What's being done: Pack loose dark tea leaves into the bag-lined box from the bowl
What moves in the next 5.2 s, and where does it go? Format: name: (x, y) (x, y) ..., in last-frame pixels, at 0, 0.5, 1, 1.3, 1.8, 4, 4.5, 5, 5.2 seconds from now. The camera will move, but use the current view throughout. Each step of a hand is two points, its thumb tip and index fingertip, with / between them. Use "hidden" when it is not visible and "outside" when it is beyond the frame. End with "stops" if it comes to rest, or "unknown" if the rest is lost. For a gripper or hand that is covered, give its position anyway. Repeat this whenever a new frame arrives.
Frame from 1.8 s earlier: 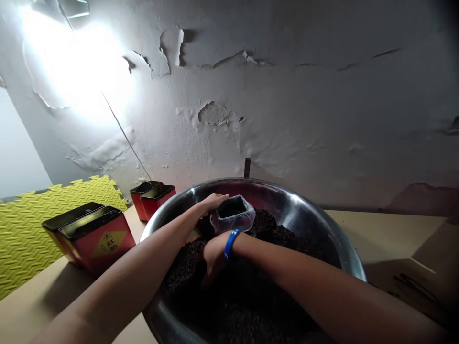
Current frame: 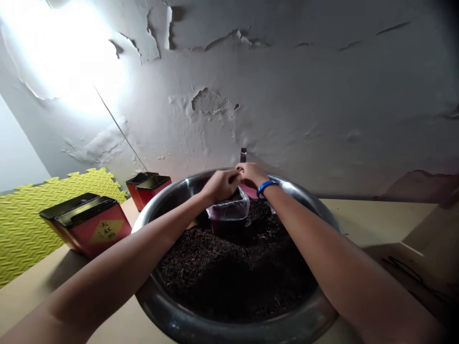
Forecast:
handful of dark tea leaves: hidden hidden hidden (260, 230) (223, 172) hidden hidden hidden hidden
left hand: (238, 180)/(239, 185) (269, 254)/(267, 240) (269, 272)/(271, 247) (268, 247)/(269, 227) (233, 174)/(232, 174) (222, 180)/(224, 180) (219, 181)/(218, 183) (220, 183)/(219, 188) (221, 183)/(219, 190)
right hand: (239, 175)/(234, 173) (252, 194)/(249, 192) (246, 196)/(245, 196) (246, 192)/(245, 193) (242, 193)/(242, 195) (243, 236)/(252, 230) (236, 235)/(249, 230) (230, 239)/(238, 238) (223, 241)/(230, 247)

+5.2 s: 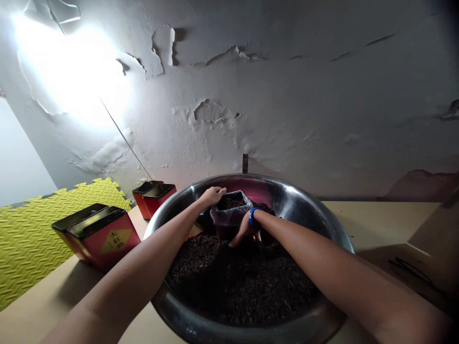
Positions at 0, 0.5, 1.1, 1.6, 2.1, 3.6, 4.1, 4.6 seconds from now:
right hand: (232, 247)/(239, 252) (210, 253)/(209, 251) (213, 217)/(209, 210) (223, 197)/(227, 193) (233, 181)/(233, 186) (208, 203)/(214, 210) (200, 290)/(196, 267) (211, 208)/(212, 203)

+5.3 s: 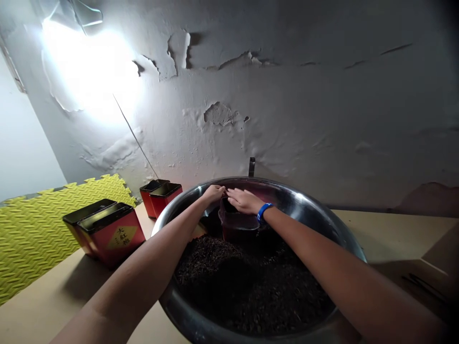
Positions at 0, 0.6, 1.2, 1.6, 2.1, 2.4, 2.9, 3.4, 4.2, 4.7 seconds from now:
clear plastic liner bag: (239, 219) (240, 218) (240, 218) (239, 217) (240, 216) (241, 220) (239, 213) (239, 213) (239, 209) hidden
left hand: (226, 187)/(227, 194) (224, 187)/(227, 192) (225, 187)/(227, 192) (225, 187)/(226, 192) (226, 184)/(226, 189) (263, 200)/(262, 206) (281, 272)/(273, 262) (289, 282)/(278, 265) (282, 248)/(275, 246) (250, 185)/(248, 191)
right hand: (231, 198)/(226, 190) (232, 199)/(225, 189) (240, 204)/(230, 201) (242, 200)/(234, 201) (243, 202)/(236, 203) (253, 184)/(249, 186) (256, 192)/(253, 190) (254, 194)/(251, 195) (254, 195)/(253, 198) unknown

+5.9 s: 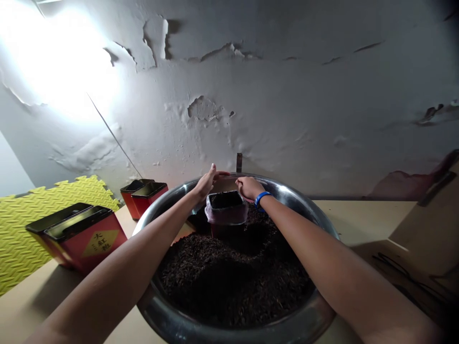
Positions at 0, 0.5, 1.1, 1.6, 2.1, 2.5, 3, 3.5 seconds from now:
clear plastic liner bag: (227, 211) (227, 209) (227, 199) (229, 191) (229, 188) (228, 194) (228, 188) (228, 188)
left hand: (216, 166)/(229, 174) (216, 189)/(213, 200) (215, 182)/(211, 191) (214, 182)/(211, 189) (214, 178)/(214, 183) (215, 180)/(214, 182) (213, 184)/(212, 185) (212, 174)/(213, 179)
right hand: (239, 184)/(236, 186) (238, 186)/(238, 205) (235, 183)/(237, 188) (238, 176)/(239, 182) (240, 175)/(241, 180) (241, 178)/(241, 183) (241, 179)/(243, 182) (242, 174)/(242, 176)

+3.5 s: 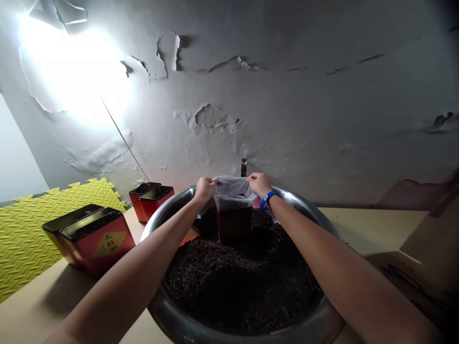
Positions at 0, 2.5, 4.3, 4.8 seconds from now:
red rectangular tea tin: (235, 222) (234, 223) (250, 224) (236, 224)
clear plastic liner bag: (234, 193) (232, 194) (244, 201) (240, 204)
left hand: (218, 179)/(219, 184) (226, 198)/(232, 197) (242, 220)/(240, 196) (246, 217)/(240, 195)
right hand: (248, 180)/(247, 182) (228, 203)/(228, 200) (240, 189)/(238, 189) (234, 192)/(231, 188)

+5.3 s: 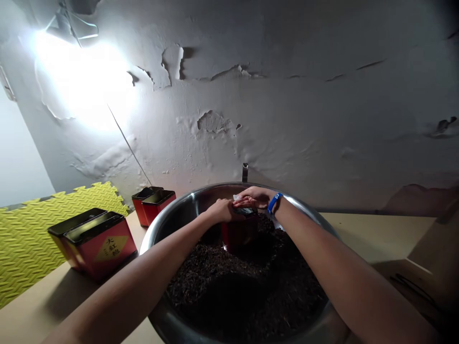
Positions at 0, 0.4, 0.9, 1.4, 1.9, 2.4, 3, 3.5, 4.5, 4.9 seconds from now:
clear plastic liner bag: (244, 209) (243, 208) (235, 212) (234, 212) (235, 213) (234, 213) (234, 212) (234, 213) (235, 213) hidden
gold and black tin lid: hidden hidden (187, 236) (198, 221) (208, 208) (204, 209) (203, 208) (206, 207) (208, 204) (237, 197)
left hand: (243, 219)/(234, 211) (236, 212)/(234, 207) (203, 223)/(199, 221) unknown
right hand: (239, 199)/(234, 201) (235, 198)/(240, 202) (239, 204)/(239, 205) (235, 206)/(239, 205) (237, 205)/(240, 205) (238, 205)/(240, 206) (238, 205)/(240, 206) (237, 205)/(241, 206) (237, 205)/(241, 208) (244, 198)/(242, 198)

